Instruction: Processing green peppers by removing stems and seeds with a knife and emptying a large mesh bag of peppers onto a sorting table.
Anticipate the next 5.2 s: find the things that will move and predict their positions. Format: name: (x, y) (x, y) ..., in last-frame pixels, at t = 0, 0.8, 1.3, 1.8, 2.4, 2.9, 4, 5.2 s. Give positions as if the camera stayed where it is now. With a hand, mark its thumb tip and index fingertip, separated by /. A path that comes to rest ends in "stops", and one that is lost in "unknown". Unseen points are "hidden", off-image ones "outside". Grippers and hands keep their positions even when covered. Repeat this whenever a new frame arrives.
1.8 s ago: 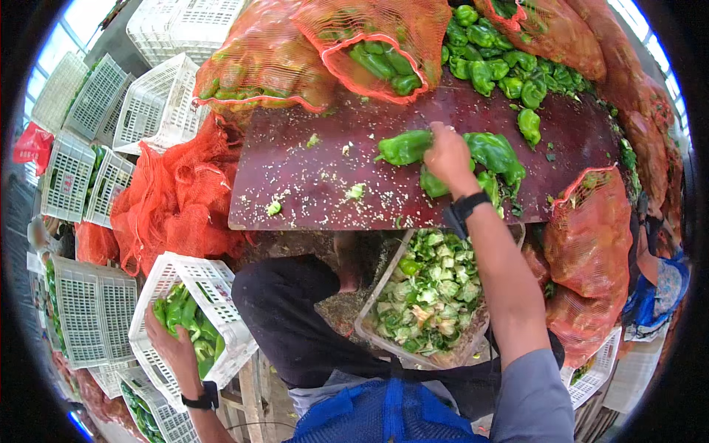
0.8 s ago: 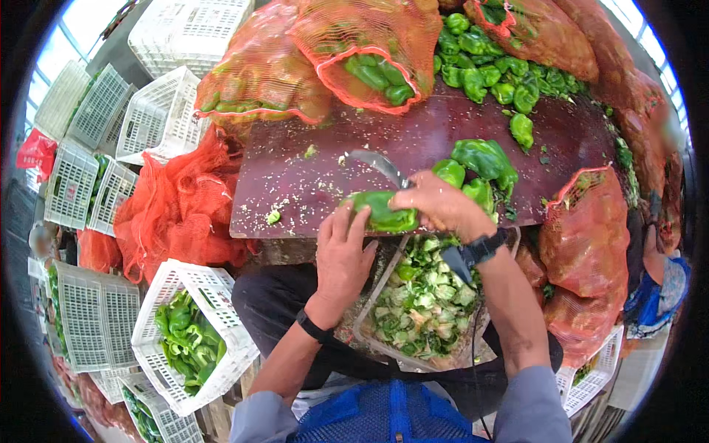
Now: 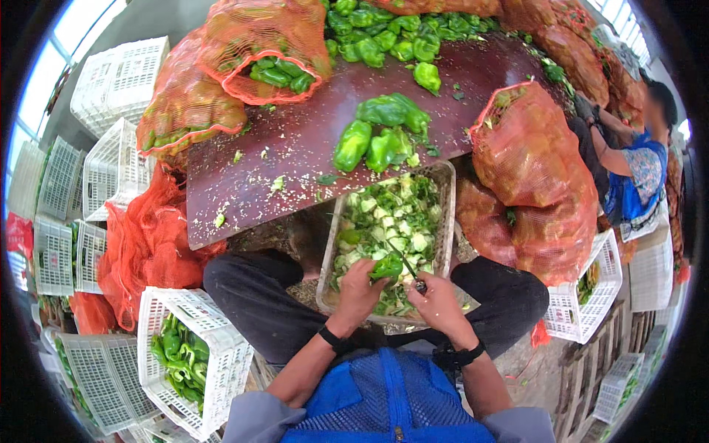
curved knife: (408, 267) (406, 289) (409, 289) (413, 273) (417, 256) (404, 262) (394, 266) (421, 256)
long green pepper: (387, 268) (390, 271) (393, 273) (384, 264) (374, 266) (362, 265) (359, 270) (355, 270)
left hand: (386, 280)/(381, 264) (383, 283)/(381, 273) (378, 286)/(384, 271) (374, 276)/(374, 263) (361, 276)/(358, 263) (359, 275)/(353, 257) (360, 271)/(356, 261) (354, 267)/(348, 255)
right hand: (408, 290)/(415, 287) (402, 297)/(413, 294) (406, 298)/(412, 295) (392, 298)/(399, 297) (406, 268)/(401, 278) (386, 277)/(390, 283) (382, 287)/(389, 278) (402, 275)/(402, 273)

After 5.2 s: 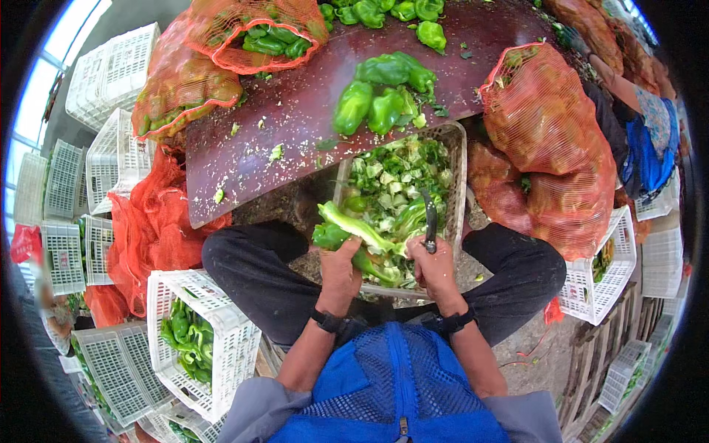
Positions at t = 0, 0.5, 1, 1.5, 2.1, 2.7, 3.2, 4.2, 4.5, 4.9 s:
curved knife: (430, 224) (456, 214) (436, 185) (426, 179) (404, 212) (438, 212) (396, 247) (395, 137) (394, 107) (401, 184)
long green pepper: (357, 240) (279, 242) (184, 331) (183, 335) hidden hidden hidden hidden hidden hidden
green pepper piece: (412, 216) (412, 216) (412, 216) (412, 216) (360, 236) (366, 246) (389, 273) (180, 318) hidden hidden
green bell pepper: (352, 107) (352, 107) (352, 107) (352, 107) (352, 107) (352, 107) (352, 107) (353, 102) (356, 120) (388, 227)
left hand: (357, 236)/(351, 224) (287, 243)/(269, 227) (163, 327)/(135, 311) (277, 257)/(263, 229) (365, 244)/(367, 230) (362, 255)/(359, 233) (379, 272)/(381, 243) (181, 326)/(156, 307) (229, 262)/(215, 236) (375, 240)/(381, 209)
right hand: (409, 244)/(410, 242) (436, 228)/(439, 232) (421, 200)/(428, 197) (415, 200)/(421, 196) (387, 235)/(394, 224) (427, 229)/(434, 222) (392, 260)/(394, 256) (339, 123)/(374, 110) (373, 124)/(379, 126) (395, 211)/(397, 217)

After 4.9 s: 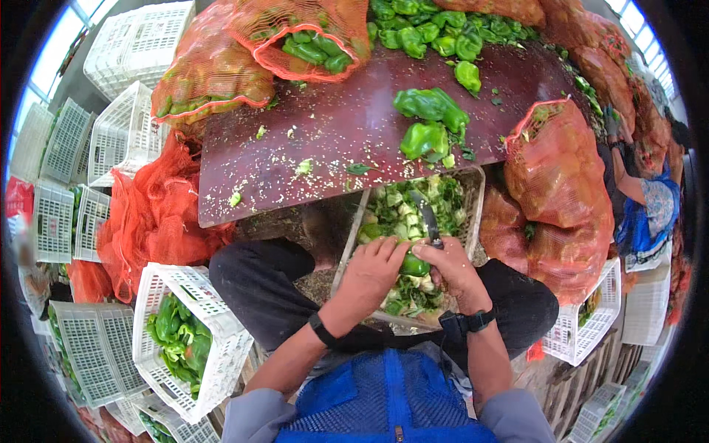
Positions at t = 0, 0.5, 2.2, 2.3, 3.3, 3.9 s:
curved knife: (429, 221) (430, 264) (437, 254) (431, 256) (389, 293) hidden
green bell pepper: (412, 261) (408, 263) (398, 261) (399, 263) (396, 268) (300, 268)
left hand: (394, 270)/(406, 242) (399, 280)/(394, 254) (379, 272)/(381, 250) (379, 273)/(382, 252) (375, 266)/(381, 267) (284, 259)/(274, 237)
right hand: (420, 247)/(420, 251) (424, 287)/(425, 281) (421, 271)/(426, 267) (417, 272)/(423, 267) (383, 294)/(388, 292) (405, 269)/(420, 267)

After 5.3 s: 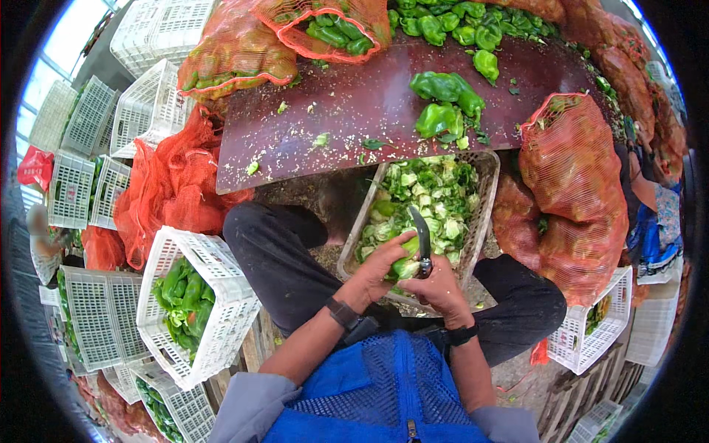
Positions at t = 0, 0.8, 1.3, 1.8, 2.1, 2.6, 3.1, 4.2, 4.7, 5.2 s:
curved knife: (423, 240) (446, 236) (420, 227) (436, 238) (433, 238) (446, 239) (422, 247) (420, 116) (433, 156) (421, 238)
green bell pepper: (405, 257) (386, 232) (425, 249) (402, 238) (385, 241) (375, 241) (383, 235) (186, 284) hidden hidden
green bell pepper: (436, 121) (436, 121) (436, 121) (436, 121) (436, 121) (436, 121) (436, 121) (429, 131) (411, 167) (404, 240)
left hand: (408, 253)/(416, 236) (388, 244)/(374, 214) (428, 269)/(412, 220) (417, 257)/(404, 221) (395, 244)/(397, 233) (380, 242)/(386, 227) (386, 242)/(389, 227) (166, 267)/(144, 254) (374, 218)/(365, 190) (393, 251)/(398, 239)
right hand: (402, 284)/(408, 268) (424, 258)/(436, 248) (414, 263)/(410, 262) (412, 254)/(413, 265) (402, 264)/(409, 252) (421, 259)/(430, 252) (404, 265)/(409, 263) (447, 130)/(437, 113) (416, 183)/(428, 156) (418, 259)/(425, 250)

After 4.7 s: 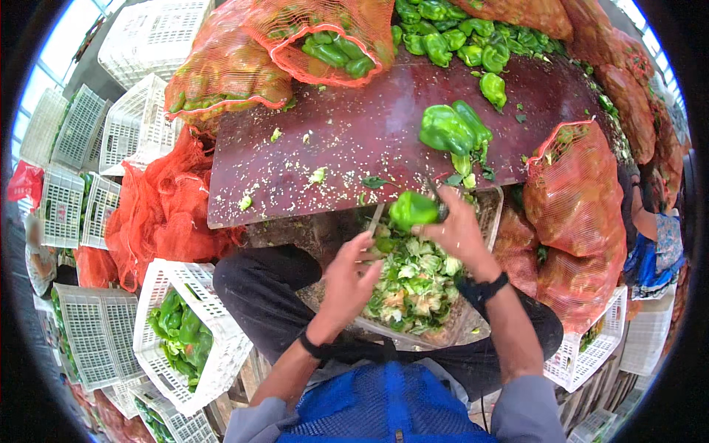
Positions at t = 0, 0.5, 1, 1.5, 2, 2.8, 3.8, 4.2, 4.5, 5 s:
curved knife: (436, 198) (420, 277) (414, 287) (429, 278) (443, 268) hidden (389, 286) (412, 284) (414, 282) (423, 281)
green bell pepper: (413, 210) (404, 281) (402, 282) (411, 283) (398, 283) (349, 273) (379, 300) (394, 288) (397, 281) (406, 280)
left hand: (374, 264)/(365, 235) (392, 290)/(397, 279) (392, 293)/(394, 283) (394, 293)/(400, 284) (388, 289)/(393, 282) (349, 287)/(347, 262) (362, 286)/(372, 281) (387, 294)/(393, 274) (392, 289)/(396, 263) (399, 291)/(402, 261)
right hand: (418, 228)/(431, 199) (417, 298)/(424, 288) (412, 307)/(418, 307) (402, 305)/(407, 300) (422, 286)/(422, 285) (406, 279)/(418, 273) (379, 313)/(383, 294) (385, 313)/(387, 308) (388, 312)/(390, 303) (393, 313)/(398, 301)

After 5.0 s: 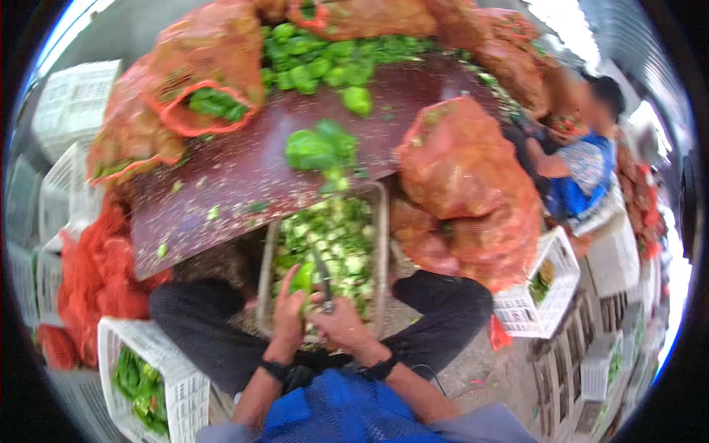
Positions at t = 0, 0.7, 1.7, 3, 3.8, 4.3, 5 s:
curved knife: (325, 280) (301, 317) (328, 279) hidden hidden (297, 291) (316, 278)
green bell pepper: (302, 280) (294, 295) (290, 294) (280, 285) (298, 290) (277, 281) (292, 283)
left hand: (302, 292)/(300, 268) (286, 296)/(299, 294) (290, 301)/(284, 277) (293, 305)/(293, 289) (296, 300)/(308, 298) (292, 305)/(293, 291) (299, 311)/(300, 293)
right hand: (305, 314)/(309, 304) (297, 325)/(299, 310) (307, 310)/(315, 308) (321, 284)/(332, 278) (309, 303)/(309, 291) (291, 308)/(292, 299) (309, 297)/(311, 296)

